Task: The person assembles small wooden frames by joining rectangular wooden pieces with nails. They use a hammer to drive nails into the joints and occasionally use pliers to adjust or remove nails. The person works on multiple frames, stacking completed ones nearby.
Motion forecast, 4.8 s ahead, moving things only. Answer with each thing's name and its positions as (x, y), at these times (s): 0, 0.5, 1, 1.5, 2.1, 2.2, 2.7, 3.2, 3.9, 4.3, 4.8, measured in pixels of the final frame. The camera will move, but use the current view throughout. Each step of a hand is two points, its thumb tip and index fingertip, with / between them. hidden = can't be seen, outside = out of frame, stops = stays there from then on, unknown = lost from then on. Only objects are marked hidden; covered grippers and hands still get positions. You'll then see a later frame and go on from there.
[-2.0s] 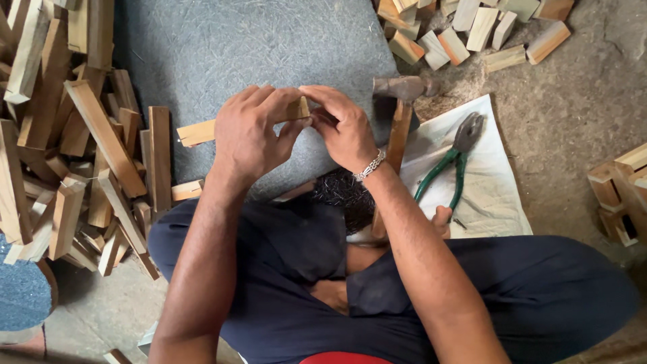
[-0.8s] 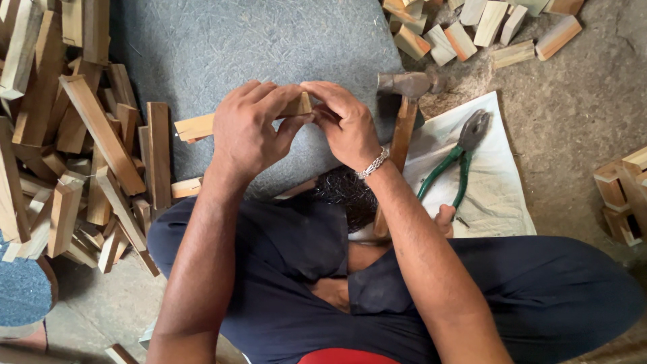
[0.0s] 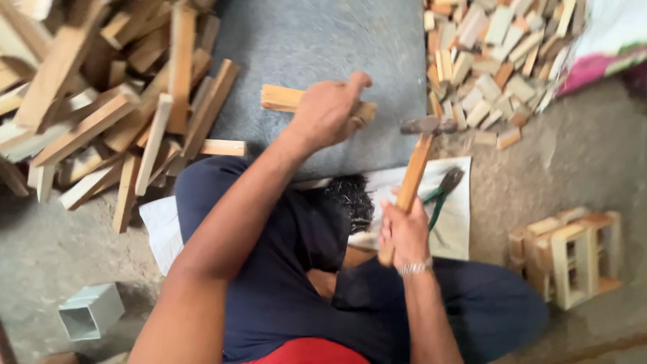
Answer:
hammer with wooden handle: (412, 177) (518, 259) (410, 164) (399, 167) (412, 162) (407, 166) (422, 159) (422, 159) (422, 159) (414, 155) (589, 237)
rectangular wooden frame: (315, 104) (276, 111) (280, 109) (280, 111) (269, 80) (282, 90) (362, 77) (421, 57) (432, 76) (373, 72) (316, 69)
left hand: (363, 123)/(364, 83) (360, 118)/(365, 46) (359, 120)/(362, 46) (358, 121)/(362, 47) (295, 36)/(266, 11) (281, 49)/(252, 37) (308, 73)/(258, 53) (363, 99)/(371, 75) (363, 103)/(366, 81) (364, 91)/(360, 68) (365, 84)/(388, 10)
right hand: (385, 204)/(390, 191) (409, 205)/(421, 191) (374, 202)/(390, 193) (372, 202)/(386, 197) (388, 187)/(395, 178) (386, 184)/(404, 170) (360, 104)/(376, 75) (357, 102)/(364, 75) (367, 109)/(386, 82) (397, 171)/(397, 163) (503, 215)/(558, 200)

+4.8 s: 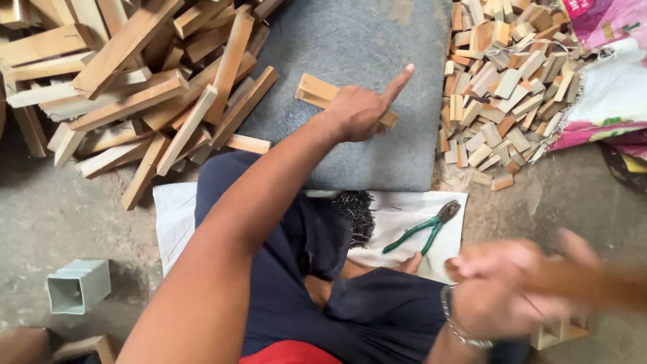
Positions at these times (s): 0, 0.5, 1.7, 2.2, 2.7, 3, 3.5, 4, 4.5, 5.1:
hammer with wooden handle: (576, 281) (447, 176) (406, 204) (406, 204) (406, 204) (406, 204) (394, 183) (377, 217) stops
rectangular wooden frame: (346, 103) (342, 101) (603, 296) (529, 300) (548, 314) (564, 326) stops
long wooden strip: (244, 106) (244, 106) (244, 106) (244, 106) (236, 85) (231, 71) (310, 78) (330, 125) (329, 122) (319, 112)
short wooden block: hidden hidden hidden hidden hidden hidden hidden (436, 115) (447, 112) (359, 134)
left hand: (375, 123)/(404, 63) (377, 127)/(401, 62) (418, 233)/(421, 196) (325, 218)/(324, 206) (257, 99)/(246, 86) (228, 79)/(227, 65) (310, 69)/(311, 58) (342, 90)/(351, 80) (336, 83)/(355, 83) (355, 108)/(356, 91)
right hand: (502, 254)/(549, 245) (402, 203)/(414, 200) (478, 258)/(512, 260) (504, 272)/(502, 282) (513, 265)/(516, 263) (364, 212)/(399, 198) (365, 220)/(384, 197) (436, 128)/(442, 121) (450, 123)/(452, 120) (360, 141)/(366, 127)

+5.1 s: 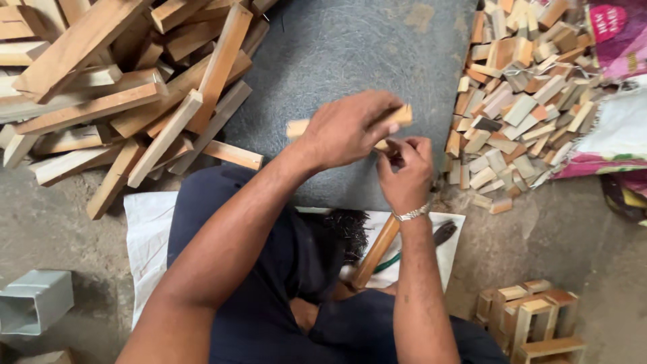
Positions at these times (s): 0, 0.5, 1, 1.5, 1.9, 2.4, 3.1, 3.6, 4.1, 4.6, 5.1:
hammer with wooden handle: (385, 238) (385, 238) (385, 238) (385, 238) (385, 238) (396, 207) (476, 212) (523, 241) (433, 197) (423, 207) (423, 207)
long wooden strip: (349, 122) (375, 111) (417, 111) (415, 113) (415, 113) (384, 109) (350, 105) (349, 107) (380, 105) (446, 170) (428, 164)
short wooden block: (386, 147) (383, 143) (389, 141) (386, 142) (386, 142) (387, 130) (393, 127) (390, 132) (418, 102) (444, 119) (364, 128)
left hand: (393, 126)/(394, 106) (379, 146)/(391, 126) (386, 145)/(393, 126) (381, 146)/(391, 126) (380, 148)/(391, 125) (381, 137)/(389, 120) (385, 133)/(382, 121) (386, 133)/(383, 122) (410, 127)/(416, 101) (424, 156)/(418, 110) (393, 179)/(416, 146)
right hand: (386, 152)/(394, 139) (383, 146)/(396, 123) (382, 145)/(393, 124) (380, 146)/(392, 124) (382, 144)/(395, 122) (383, 221)/(387, 218) (422, 217)/(441, 213) (442, 222)/(460, 217) (401, 218)/(411, 208) (390, 199)/(428, 183) (414, 172)/(403, 161)

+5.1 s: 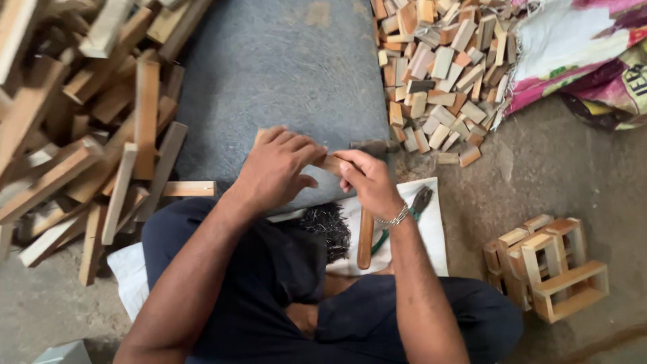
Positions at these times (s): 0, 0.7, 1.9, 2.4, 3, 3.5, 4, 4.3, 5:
hammer with wooden handle: (367, 210) (367, 210) (367, 210) (367, 210) (367, 210) (367, 210) (367, 194) (383, 197) (388, 197)
long wooden strip: (308, 155) (303, 115) (309, 128) (315, 121) (320, 124) (316, 125) (284, 129) (268, 138) (262, 132)
short wooden block: (263, 136) hidden hidden hidden hidden hidden hidden hidden (197, 129)
short wooden block: hidden (425, 118) (344, 150) (356, 139) (360, 140) (359, 140) (331, 144) (312, 154) (308, 149)
left hand: (313, 175)/(319, 139) (305, 138)/(304, 114) (298, 152)/(313, 133) (316, 155)/(324, 137) (318, 158)/(325, 137) (316, 157)/(325, 136) (316, 149)/(322, 115) (320, 145)/(323, 86) (320, 140)/(322, 86)
right hand: (342, 163)/(332, 155) (438, 128)/(422, 120) (323, 159)/(332, 140) (327, 155)/(329, 136) (323, 155)/(328, 136) (324, 157)/(330, 134) (351, 209)/(354, 203) (373, 230)/(382, 222) (362, 219)/(378, 215)

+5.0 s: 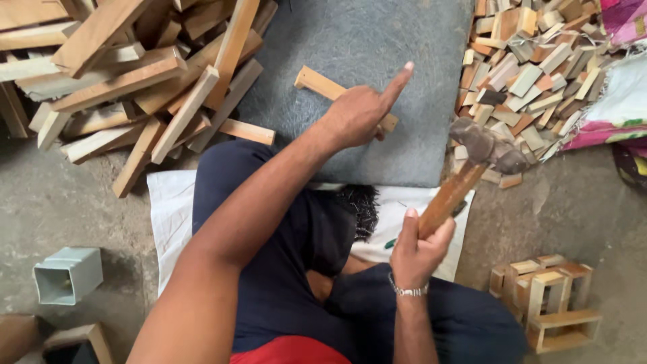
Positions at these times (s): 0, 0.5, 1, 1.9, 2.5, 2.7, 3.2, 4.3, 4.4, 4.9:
hammer with wooden handle: (453, 192) (415, 199) (410, 194) (397, 200) stops
long wooden strip: (347, 100) (412, 128) (400, 150) (400, 150) (375, 137) (372, 132) (384, 149) (376, 119) (380, 116) (395, 119)
short wooden block: (301, 79) (387, 112) (361, 145) (361, 145) (332, 121) (328, 118) (358, 114) (349, 85) (352, 86) (384, 99)
short wooden block: (385, 128) (443, 146) (443, 163) (443, 163) (415, 147) (413, 142) (410, 178) hidden hidden hidden
long wooden strip: hidden hidden hidden (272, 82) (507, 184) (505, 186) (396, 161) (366, 117) (361, 116) (358, 112)
left hand: (383, 125)/(406, 72) (363, 108)/(363, 94) (272, 139)/(274, 120) (238, 67)/(217, 18) (378, 147)/(382, 138) (369, 136)/(369, 131) (379, 168)/(398, 143) (366, 131)/(384, 122) (370, 139)/(390, 121) (386, 150)/(399, 131)
right hand: (411, 209)/(426, 210) (392, 204)/(395, 202) (382, 201)/(388, 201) (391, 199)/(426, 190) (479, 227)/(478, 216) (478, 229)/(475, 220) (408, 186)/(426, 174) (380, 157)/(399, 138) (381, 155)/(399, 134) (381, 149)/(396, 130)

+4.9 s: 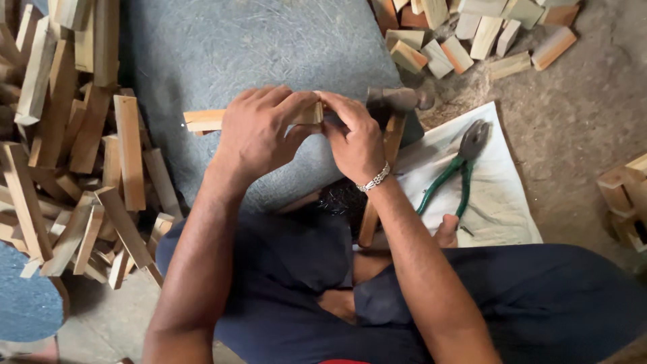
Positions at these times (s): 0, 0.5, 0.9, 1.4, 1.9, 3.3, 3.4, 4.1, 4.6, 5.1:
hammer with wooden handle: (390, 152) (390, 152) (390, 152) (390, 152) (396, 163) (412, 161) (404, 162) (406, 147) stops
long wooden strip: (253, 123) (262, 124) (262, 125) (257, 128) (240, 131) (245, 137) (238, 142) (242, 125) hidden hidden
short wooden block: (199, 131) (209, 133) (209, 134) (202, 138) (178, 138) (195, 143) (187, 156) (297, 115) hidden hidden
long wooden strip: (253, 117) (255, 119) (255, 120) (255, 119) (253, 108) (259, 111) (251, 119) (250, 114) (235, 123) (243, 122)
left hand: (315, 131)/(310, 101) (314, 131)/(310, 101) (316, 132)/(308, 105) (316, 129)/(306, 104) (316, 120)/(288, 38) (318, 118)/(272, 33) (313, 114)/(270, 34) (223, 115)/(195, 104) (287, 132)/(274, 114) (295, 118)/(290, 94)
right hand: (326, 121)/(320, 93) (326, 127)/(319, 95) (326, 126)/(319, 95) (342, 137)/(353, 107) (376, 201)/(378, 181) (377, 209)/(386, 198) (380, 198)/(385, 191) (295, 142)/(310, 93) (290, 124)/(294, 93) (290, 118)/(302, 89)

